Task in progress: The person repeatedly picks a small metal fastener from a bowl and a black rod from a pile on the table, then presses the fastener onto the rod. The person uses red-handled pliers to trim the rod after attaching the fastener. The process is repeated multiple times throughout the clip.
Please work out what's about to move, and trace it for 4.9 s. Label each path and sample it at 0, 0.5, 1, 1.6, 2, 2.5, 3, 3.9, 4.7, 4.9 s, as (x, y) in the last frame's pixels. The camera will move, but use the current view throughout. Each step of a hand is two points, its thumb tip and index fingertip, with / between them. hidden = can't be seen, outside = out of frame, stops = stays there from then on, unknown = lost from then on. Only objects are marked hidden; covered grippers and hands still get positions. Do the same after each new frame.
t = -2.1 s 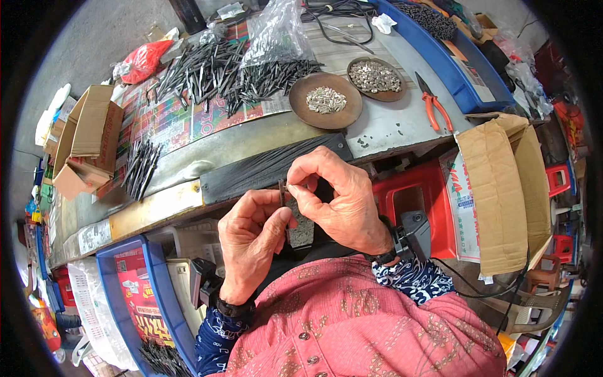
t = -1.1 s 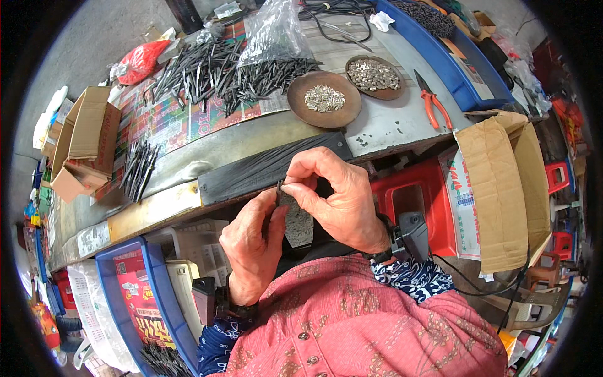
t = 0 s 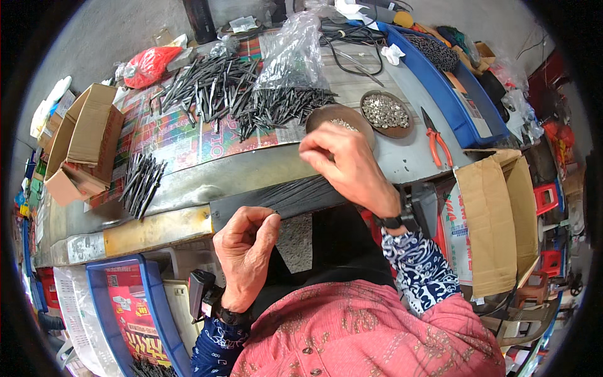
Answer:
long black rod: (285, 219) (270, 221) (254, 222) (267, 226) (285, 231) (296, 242) (297, 242) (289, 220) (280, 189) (283, 189)
short black tip piece: hidden hidden (281, 138) (286, 221) (294, 232) (303, 234) (302, 235) (293, 209) (282, 180) (286, 179)
red-handled pliers: (434, 137) (434, 137) (434, 137) (434, 137) (434, 137) (434, 137) (434, 137) (434, 137) (433, 137) (416, 137)
left hand: (275, 215)/(276, 219) (272, 216)/(269, 219) (247, 222)/(261, 227) (257, 219)/(270, 226) (277, 231)/(284, 234) (291, 245)/(295, 240) (294, 246)/(296, 242) (288, 224)/(289, 224) (280, 193)/(282, 190) (282, 193)/(284, 191)
right hand: (306, 154)/(307, 150) (288, 127)/(291, 123) (287, 140)/(288, 137) (307, 224)/(298, 215) (301, 231)/(295, 220) (306, 221)/(302, 222) (302, 224)/(302, 221) (351, 187)/(351, 171) (429, 140)/(441, 130) (414, 151)/(428, 135)

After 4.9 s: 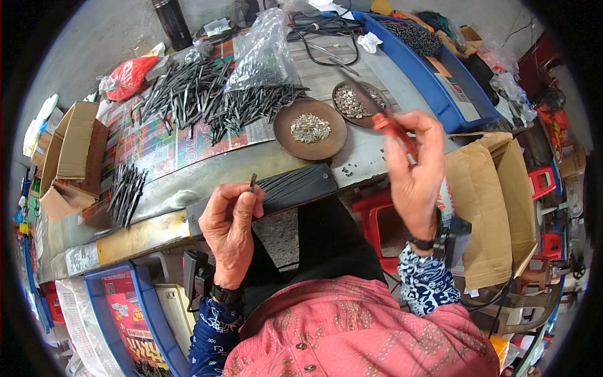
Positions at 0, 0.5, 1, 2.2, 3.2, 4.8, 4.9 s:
long black rod: (252, 189) (257, 189) (258, 187) (266, 206) (278, 219) (271, 223) (270, 223)
short black tip piece: (253, 179) (259, 180) (261, 178) (272, 192) (282, 200) (275, 204) (275, 204)
red-handled pliers: (386, 124) (346, 170) (350, 150) (407, 122) stops
left hand: (249, 194)/(253, 191) (253, 193)/(254, 195) (255, 191)/(255, 193) (266, 210)/(263, 199) (272, 227)/(274, 215) (266, 232)/(267, 220) (266, 232)/(267, 220)
right hand: (386, 140)/(400, 121) (318, 191)/(329, 158) (346, 161)/(357, 148) (356, 132)/(361, 115) (286, 226)/(290, 214) (278, 223)/(285, 214) (277, 223)/(284, 215)

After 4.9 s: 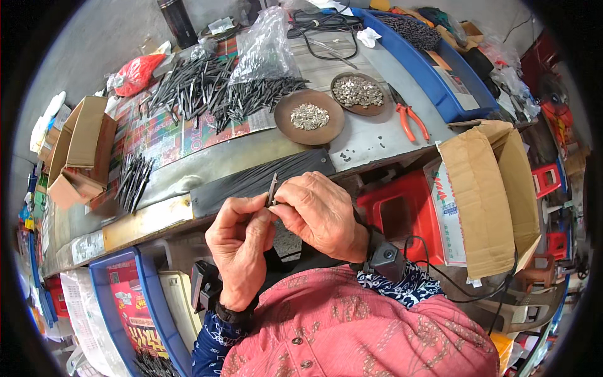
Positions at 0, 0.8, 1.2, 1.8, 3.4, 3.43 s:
short black tip piece: (273, 184) (280, 199) (277, 193) (271, 192) hidden hidden
left hand: (264, 211)/(265, 199) (257, 217)/(264, 214) stops
right hand: (275, 203)/(281, 192) (281, 213)/(293, 190) (282, 214)/(285, 197) (272, 210)/(277, 200) (274, 202)/(269, 194) (272, 203)/(267, 195)

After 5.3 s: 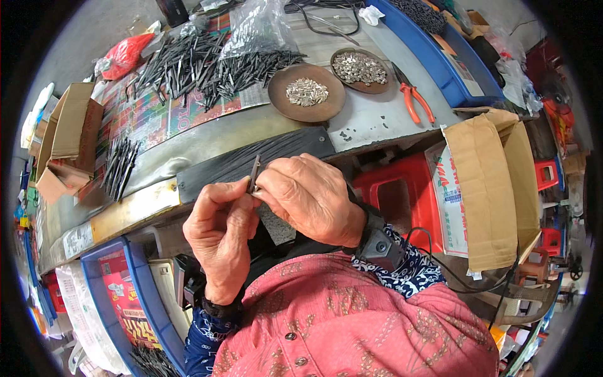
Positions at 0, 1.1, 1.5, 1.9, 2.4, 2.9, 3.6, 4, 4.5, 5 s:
long black rod: (251, 189) (253, 205) (259, 198) (251, 198) (254, 191) (253, 198) (250, 197) (249, 194) (248, 188) (212, 189)
short black tip piece: (255, 168) (259, 190) (257, 184) (255, 179) (260, 174) (258, 179) (254, 181) (253, 181) (251, 175) (219, 178)
left hand: (248, 198)/(246, 185) (244, 209)/(246, 202) (245, 207)/(252, 200) (246, 206)/(244, 199) (251, 205)/(249, 197) (249, 208)/(248, 195) (244, 209)/(245, 198) (246, 211)/(243, 207) (244, 206)/(241, 200) (205, 201)/(205, 194)
right hand: (269, 197)/(264, 177) (265, 205)/(266, 185) (275, 204)/(273, 189) (263, 203)/(263, 187) (257, 196)/(273, 193) (247, 206)/(260, 138) (237, 211)/(252, 162) (243, 200)/(262, 197) (242, 193)/(260, 190) (272, 145)/(288, 154)

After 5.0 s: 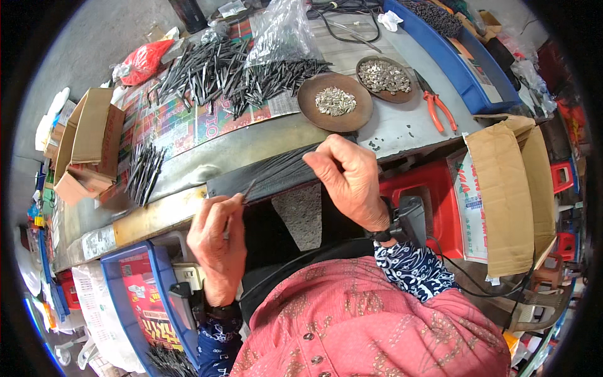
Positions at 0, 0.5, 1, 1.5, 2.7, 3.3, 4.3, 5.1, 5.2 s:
long black rod: (243, 197) (273, 162) (274, 199) (281, 197) hidden hidden hidden hidden hidden
short black tip piece: (251, 186) (279, 156) (280, 184) (284, 185) hidden hidden hidden hidden hidden
long black rod: hidden hidden hidden hidden hidden hidden (203, 115) (274, 217) (283, 221)
left hand: (236, 208)/(236, 201) (261, 180)/(267, 171) (270, 207)/(271, 198) (276, 217)/(274, 208) (155, 177)/(153, 172) (194, 127)/(190, 125) (192, 118)/(189, 120) (277, 212)/(265, 186) (288, 218)/(278, 191)
right hand: (305, 155)/(320, 163) (296, 161)/(315, 163) (276, 207)/(290, 196) (275, 205)/(290, 206) (333, 138)/(345, 114) (336, 138)/(342, 125) (337, 137)/(341, 133) (298, 194)/(298, 187) (295, 200)/(294, 193)

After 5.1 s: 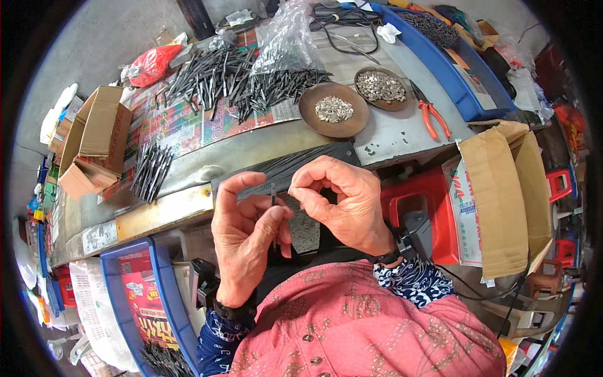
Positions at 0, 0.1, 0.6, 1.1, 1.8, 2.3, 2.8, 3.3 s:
long black rod: (274, 213) (282, 217) (284, 216) (281, 207) (285, 204) (284, 202) (286, 201) hidden
left hand: (277, 209)/(266, 184) (287, 214)/(278, 190) (290, 219)/(284, 202) (284, 216)/(279, 203) (285, 212)/(282, 200) (287, 212)/(282, 204) (288, 210)/(286, 208) (267, 201)/(260, 213)
right hand: (297, 192)/(297, 185) (294, 197)/(294, 191) (297, 200)/(299, 194) (295, 198)/(299, 192) (292, 199)/(297, 192) (291, 200)/(295, 196) (289, 203)/(287, 196) (296, 118)/(298, 116)

